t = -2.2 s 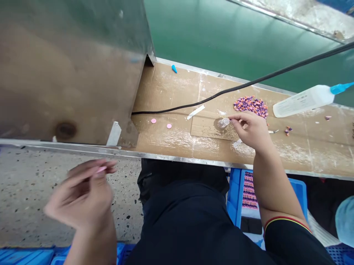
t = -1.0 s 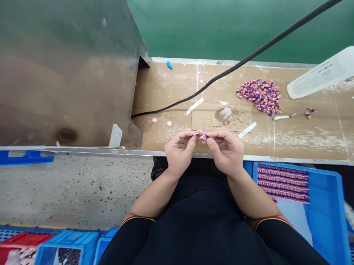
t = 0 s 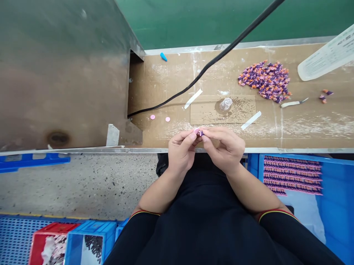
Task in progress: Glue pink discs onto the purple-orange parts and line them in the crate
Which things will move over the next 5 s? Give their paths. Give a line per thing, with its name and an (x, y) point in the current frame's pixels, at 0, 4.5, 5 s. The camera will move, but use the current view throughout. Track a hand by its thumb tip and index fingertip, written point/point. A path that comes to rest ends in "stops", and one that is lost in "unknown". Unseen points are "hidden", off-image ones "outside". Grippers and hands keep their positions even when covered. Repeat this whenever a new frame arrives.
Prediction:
purple-orange part: hidden (241, 81) (226, 101)
right hand: (204, 136)/(200, 136) (242, 86)/(238, 85) (231, 101)/(226, 104)

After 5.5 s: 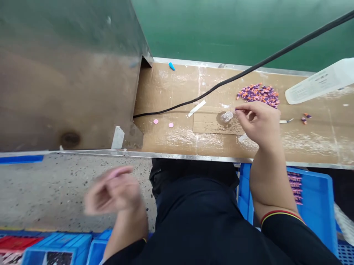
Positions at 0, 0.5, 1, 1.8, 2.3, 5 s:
pink disc: (118, 174) (199, 140) (207, 140) (208, 144) (209, 144) hidden
purple-orange part: (236, 110) (211, 145) (211, 143) (210, 146) (211, 147) hidden
left hand: (129, 159)/(125, 164) (199, 140)/(198, 142) (208, 142)/(205, 140) (209, 146)/(208, 145) (209, 147)/(208, 145) (221, 142)/(219, 139)
right hand: (237, 112)/(234, 113) (214, 146)/(211, 146) (213, 144)/(210, 144) (211, 148)/(208, 147) (212, 148)/(210, 149) unknown

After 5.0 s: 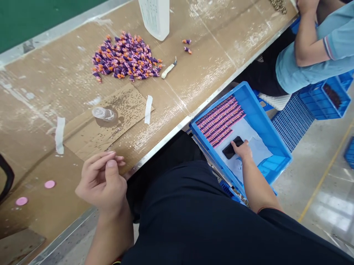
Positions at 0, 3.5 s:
left hand: (115, 159)/(113, 156) outside

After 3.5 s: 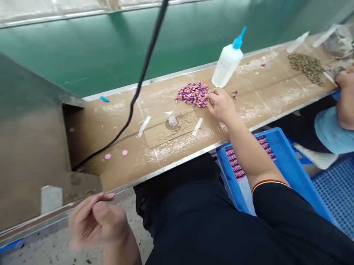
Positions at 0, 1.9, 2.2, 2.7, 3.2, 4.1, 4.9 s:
pink disc: hidden outside (134, 171) (151, 154) (152, 156) (148, 157) (150, 159)
purple-orange part: hidden (172, 122) (176, 114) (161, 153) (161, 156) (159, 156) (153, 160)
left hand: (105, 201)/(104, 200) outside (130, 170)/(139, 170) (149, 155)/(154, 152) (152, 157)/(157, 156) (148, 158)/(152, 152) (146, 162)/(152, 160)
right hand: (207, 102)/(203, 102) (174, 122)/(174, 124) (177, 116)/(177, 117) (164, 155)/(161, 153) (163, 154)/(163, 155) (162, 157)/(157, 157) (157, 162)/(152, 162)

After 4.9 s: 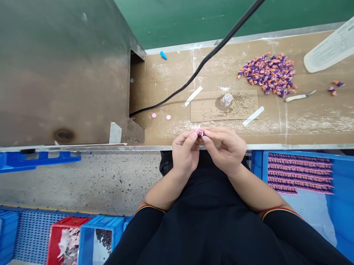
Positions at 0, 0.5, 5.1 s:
right hand: (204, 137)/(202, 135) (204, 136)/(201, 136) (239, 83)/(236, 85)

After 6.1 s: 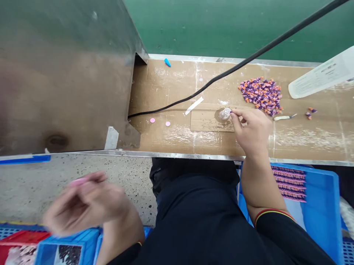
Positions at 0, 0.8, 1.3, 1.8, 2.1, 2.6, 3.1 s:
pink disc: (79, 181) (202, 139) (202, 141) (204, 145) (209, 143) (222, 145) (289, 156)
purple-orange part: (231, 114) (207, 143) (206, 143) (207, 146) (212, 144) (223, 145) (294, 157)
left hand: (87, 161)/(83, 174) (203, 141)/(201, 137) (203, 143)/(201, 141) (204, 148)/(204, 145) (206, 147)/(205, 140) (176, 143)/(177, 140) (205, 139)/(204, 138)
right hand: (237, 111)/(235, 112) (208, 145)/(207, 144) (206, 145)/(206, 146) (207, 147)/(206, 147) (214, 146)/(213, 146) (229, 142)/(217, 141) (289, 159)/(287, 156)

